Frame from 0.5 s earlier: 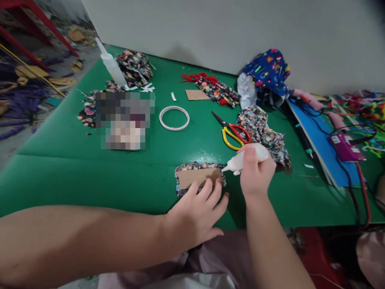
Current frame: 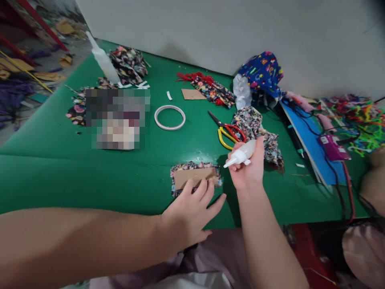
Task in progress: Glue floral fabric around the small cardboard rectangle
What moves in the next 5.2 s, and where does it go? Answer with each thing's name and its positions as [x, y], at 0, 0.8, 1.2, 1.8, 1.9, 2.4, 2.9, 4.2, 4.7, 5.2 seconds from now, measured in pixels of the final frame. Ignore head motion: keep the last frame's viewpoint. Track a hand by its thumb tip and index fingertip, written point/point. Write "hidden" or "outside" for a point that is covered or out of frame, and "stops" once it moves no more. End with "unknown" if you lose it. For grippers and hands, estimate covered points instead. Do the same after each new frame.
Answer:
small white glue bottle: [243, 153] [232, 159] [232, 158] [231, 158] [232, 158] [232, 158] [233, 158] [248, 166] [240, 165] [241, 165]
right hand: [268, 135]/[240, 149] [220, 153]/[222, 155] [221, 151]/[223, 155] [220, 150]/[222, 155] unknown

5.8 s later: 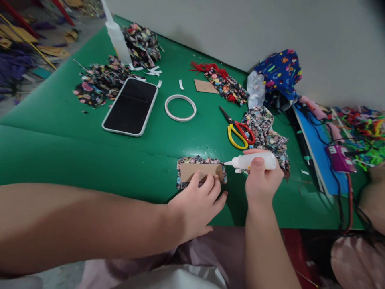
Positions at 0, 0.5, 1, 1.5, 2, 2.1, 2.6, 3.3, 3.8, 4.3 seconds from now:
small white glue bottle: [253, 161] [253, 161] [253, 160] [248, 161] [246, 160] stops
right hand: [255, 156]/[246, 155] [256, 153]/[245, 154] [260, 151]/[246, 155] [247, 153]/[241, 155] [244, 153]/[240, 154] stops

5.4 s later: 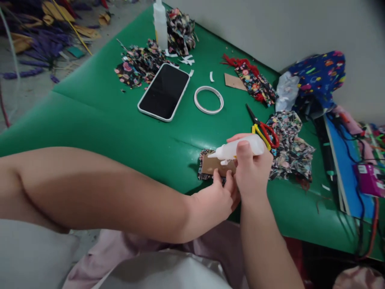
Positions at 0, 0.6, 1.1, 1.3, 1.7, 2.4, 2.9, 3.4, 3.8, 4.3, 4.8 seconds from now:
small white glue bottle: [239, 149] [232, 147] [233, 147] [235, 148] [242, 150] [262, 156] [275, 159] [272, 159] [261, 157] [247, 155] [237, 152]
right hand: [241, 141]/[231, 145] [232, 138]/[226, 144] [233, 138]/[227, 144] [234, 138]/[229, 145] [241, 142]/[235, 148] [262, 147]/[253, 152] [275, 149]/[267, 153] [270, 150]/[264, 154] [258, 149]/[253, 153] [241, 148]/[240, 152] [233, 146]/[230, 147]

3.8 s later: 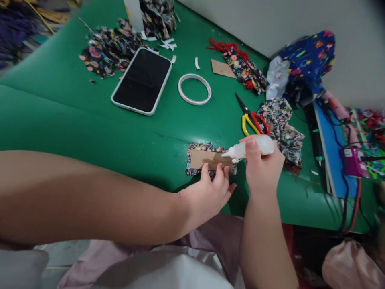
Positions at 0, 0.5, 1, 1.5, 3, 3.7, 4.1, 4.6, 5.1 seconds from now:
small white glue bottle: [250, 148] [235, 146] [224, 144] [221, 144] [249, 150] [263, 149] [264, 150] [264, 149] [245, 145]
right hand: [246, 139]/[242, 144] [228, 139]/[228, 143] [218, 138]/[217, 139] [215, 138]/[215, 139] [250, 141]/[242, 145] [264, 139]/[255, 144] [265, 140]/[256, 144] [267, 140]/[256, 143] [247, 136]/[238, 140]

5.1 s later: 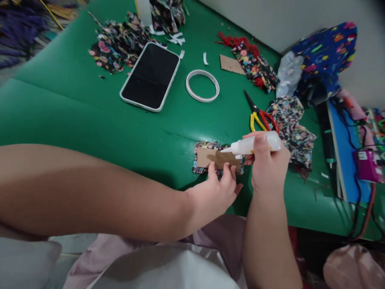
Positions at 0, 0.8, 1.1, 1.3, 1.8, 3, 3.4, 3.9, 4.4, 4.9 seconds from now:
small white glue bottle: [254, 144] [238, 141] [236, 140] [238, 141] [252, 145] [285, 155] [293, 161] [238, 159] stops
left hand: [226, 197]/[241, 185] [225, 193]/[238, 182] [225, 192]/[237, 183] [226, 193]/[238, 182] [227, 196]/[241, 184] [225, 221]/[242, 184] [195, 203]/[202, 189] [186, 154]/[193, 148] [185, 160]/[197, 153] [187, 162]/[198, 156]
right hand: [258, 135]/[246, 139] [244, 129]/[230, 135] [241, 129]/[228, 134] [244, 130]/[231, 136] [262, 133]/[243, 140] [300, 144]/[275, 148] [327, 150]/[278, 152] [255, 148]/[229, 152] [245, 149]/[226, 152] [244, 152]/[229, 153]

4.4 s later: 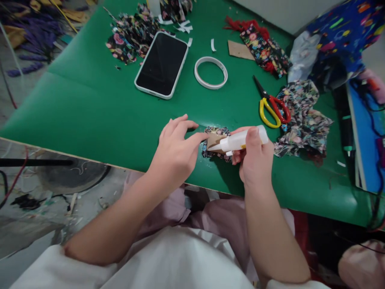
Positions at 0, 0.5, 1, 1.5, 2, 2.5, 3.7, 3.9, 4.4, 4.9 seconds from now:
small white glue bottle: [242, 140] [245, 141] [251, 142] [256, 144] [261, 146] [266, 147] [273, 149] [276, 150] [279, 151] [281, 151]
right hand: [255, 128]/[235, 134] [253, 130]/[238, 136] [260, 132]/[242, 137] [264, 134]/[247, 139] [270, 135]/[252, 141] [277, 136]/[257, 141] [286, 140]/[264, 144] [289, 140]/[265, 144] [293, 140]/[268, 145] [298, 141]/[272, 146]

